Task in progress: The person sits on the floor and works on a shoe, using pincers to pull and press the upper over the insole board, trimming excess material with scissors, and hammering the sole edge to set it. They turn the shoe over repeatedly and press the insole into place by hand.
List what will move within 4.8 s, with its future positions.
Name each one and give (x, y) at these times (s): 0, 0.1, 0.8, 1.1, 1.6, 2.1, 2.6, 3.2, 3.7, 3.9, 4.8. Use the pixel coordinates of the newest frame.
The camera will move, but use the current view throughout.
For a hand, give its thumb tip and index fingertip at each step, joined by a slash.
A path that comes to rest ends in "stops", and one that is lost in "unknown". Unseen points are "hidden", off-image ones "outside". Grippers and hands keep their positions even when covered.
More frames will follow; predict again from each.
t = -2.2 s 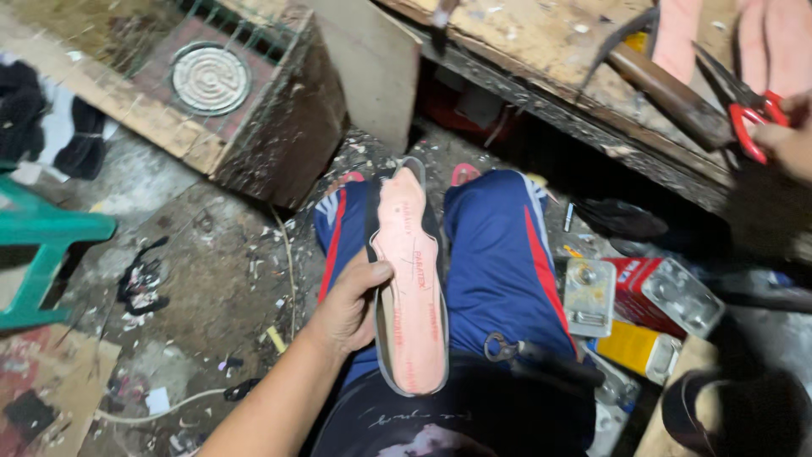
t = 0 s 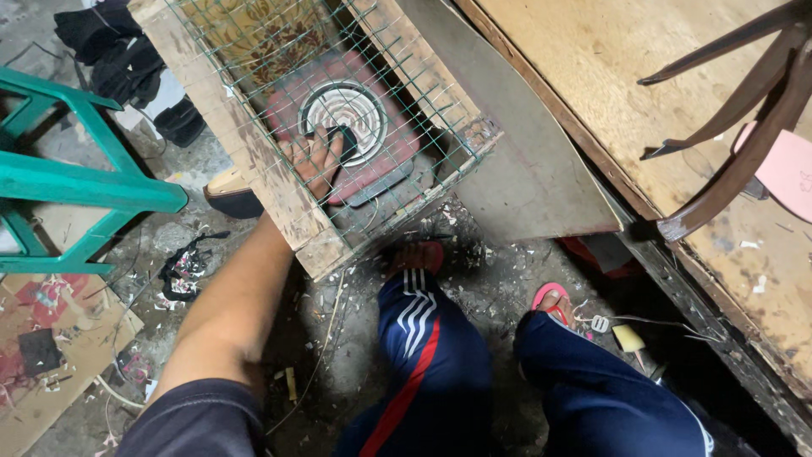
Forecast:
black shoe with pink insole board: (273, 175) (272, 176) (275, 179) (273, 178) (244, 322) outside outside outside outside outside outside
left hand: (334, 146)/(350, 114) (333, 147)/(348, 115) (336, 145)/(348, 107) (333, 144)/(343, 102) (246, 288)/(211, 257) outside/(428, 416) outside outside outside outside outside

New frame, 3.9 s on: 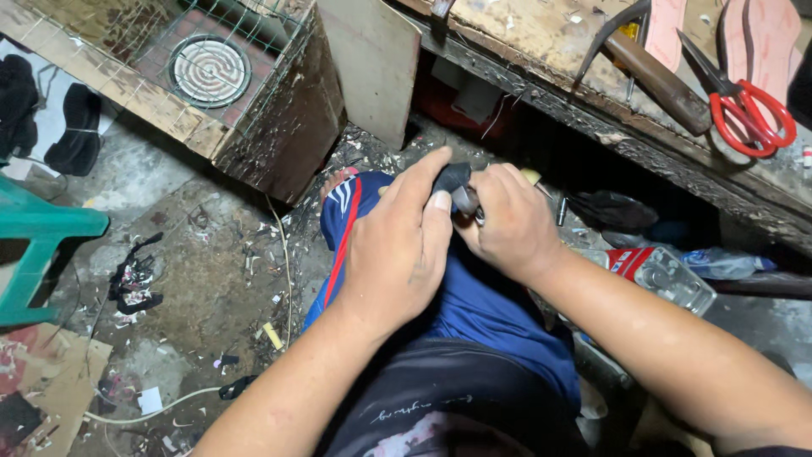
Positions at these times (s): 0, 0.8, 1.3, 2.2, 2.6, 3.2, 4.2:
black shoe with pink insole board: (447, 188) (454, 210) (448, 193) (461, 213) (449, 200) (441, 213) (438, 212)
gray-handled metal pincers: (472, 207) (487, 229) (469, 215) (487, 232) (474, 228) (460, 259) (459, 264)
left hand: (444, 196)/(443, 151) (453, 221)/(453, 180) (443, 202)/(445, 165) (458, 225)/(457, 188) (454, 211)/(455, 176) (438, 216)/(442, 189) (448, 223)/(457, 188)
right hand: (460, 211)/(470, 182) (491, 255)/(489, 221) (454, 220)/(473, 210) (490, 263)/(490, 238) (456, 227)/(479, 219) (454, 282)/(457, 253) (457, 293)/(470, 262)

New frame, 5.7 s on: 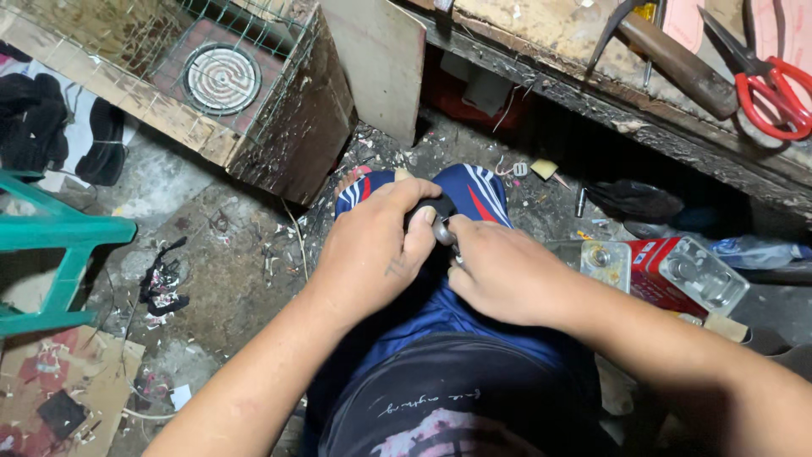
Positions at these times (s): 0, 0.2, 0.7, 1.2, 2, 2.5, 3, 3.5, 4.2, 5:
black shoe with pink insole board: (428, 208) (432, 212) (423, 207) (424, 209) (416, 208) (412, 208) (403, 207) (396, 202) stops
gray-handled metal pincers: (450, 242) (467, 254) (441, 237) (441, 250) (431, 251) (423, 248) (410, 249) (415, 247) (408, 265) (411, 244)
left hand: (428, 217)/(434, 192) (433, 231)/(438, 203) (421, 218)/(420, 191) (428, 231)/(419, 204) (414, 235)/(398, 205) (406, 230)/(388, 207) (395, 231)/(372, 206) (380, 218)/(360, 204) (373, 210)/(351, 208) (376, 216)/(354, 208)
right hand: (457, 272)/(462, 242) (462, 282)/(468, 257) (454, 260)/(457, 240) (444, 265)/(454, 246) (437, 266)/(443, 251) (426, 255)/(438, 247) (408, 255)/(423, 248) (412, 274)/(406, 269) (391, 269)/(379, 268) (403, 270)/(394, 259)

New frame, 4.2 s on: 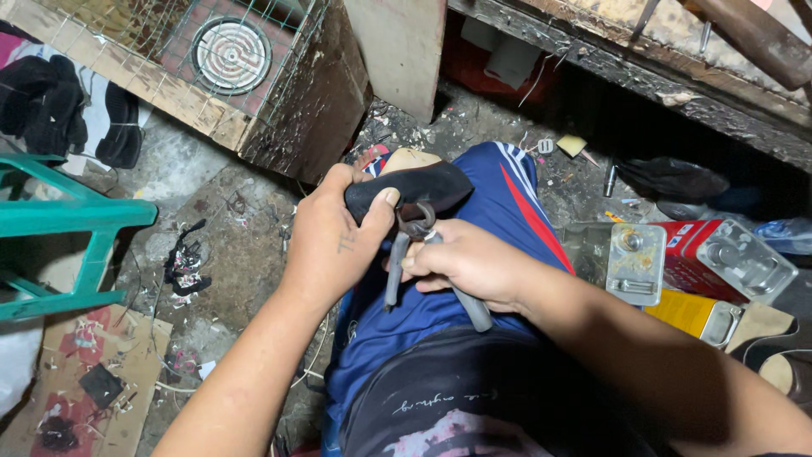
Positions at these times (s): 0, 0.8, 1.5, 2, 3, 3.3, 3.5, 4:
black shoe with pink insole board: (409, 187) (410, 188) (405, 186) (401, 184) (471, 224) stops
gray-handled metal pincers: (428, 256) (431, 234) (414, 223) (398, 229) (562, 288) stops
wooden-handled cobbler's hammer: (743, 28) (743, 28) (743, 28) (743, 28) outside outside outside (589, 144)
left hand: (390, 197)/(366, 194) (393, 204)/(370, 195) (390, 202)/(358, 199) (389, 198)/(340, 190) (492, 162)/(504, 138) (463, 109)/(503, 132) (466, 105)/(505, 135) (476, 111)/(505, 140)
right hand: (409, 260)/(396, 257) (422, 261)/(412, 249) (410, 249)/(414, 235) (397, 255)/(409, 236) (715, 31)/(764, 4) (734, 40)/(772, 12) (745, 67)/(773, 30) (561, 228)/(563, 196)

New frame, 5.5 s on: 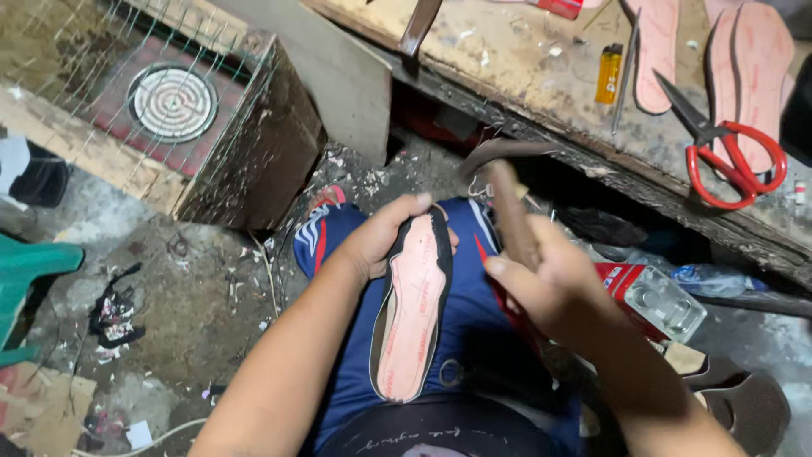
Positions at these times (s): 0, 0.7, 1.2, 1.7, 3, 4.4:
black shoe with pink insole board: (414, 305) (368, 295) (378, 289) (374, 283) (280, 323) (255, 330)
wooden-handled cobbler's hammer: (510, 209) (440, 294) (483, 371) (312, 330) (435, 278) (387, 284)
left hand: (424, 198)/(446, 219) (326, 291)/(324, 250) (347, 294)/(339, 265) (340, 288)/(337, 257) (301, 344)/(291, 292) (255, 336)/(232, 295)
right hand: (505, 271)/(510, 264) (453, 323)/(452, 311) (430, 347)/(435, 330) (391, 337)/(404, 309) (465, 298)/(456, 229) (414, 299)/(410, 248)

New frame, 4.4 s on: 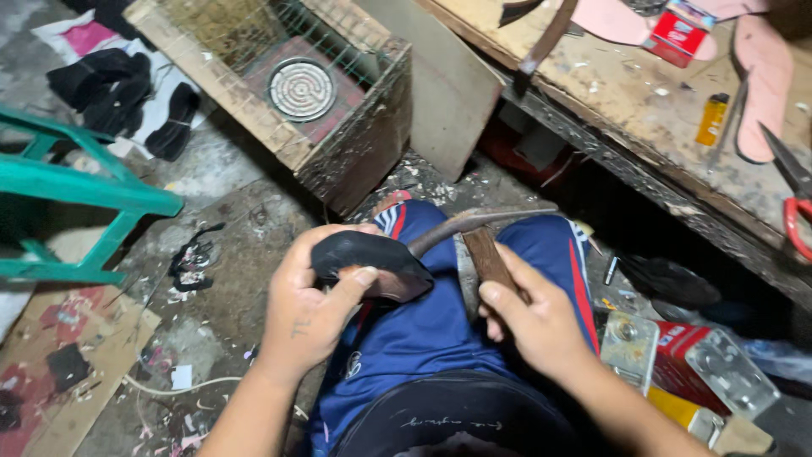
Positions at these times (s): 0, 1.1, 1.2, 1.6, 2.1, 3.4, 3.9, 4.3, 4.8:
black shoe with pink insole board: (372, 267) (364, 228) (368, 222) (375, 223) (431, 240) (402, 282) (427, 291) (445, 301) (418, 268)
wooden-handled cobbler's hammer: (486, 258) (669, 146) stops
left hand: (371, 271)/(361, 234) (335, 194)/(335, 170) (361, 206)/(343, 170) (379, 216)/(353, 176) (324, 256)/(380, 230) (404, 297)/(395, 239) (446, 311)/(420, 218) (466, 334)/(448, 230) (433, 312)/(406, 211)
right hand: (493, 289)/(495, 246) (566, 207)/(574, 185) (489, 246)/(493, 221) (424, 232)/(429, 229) (493, 212)/(481, 186) (444, 295)/(449, 263) (457, 295)/(454, 262) (481, 286)/(485, 280) (636, 173)/(656, 157)

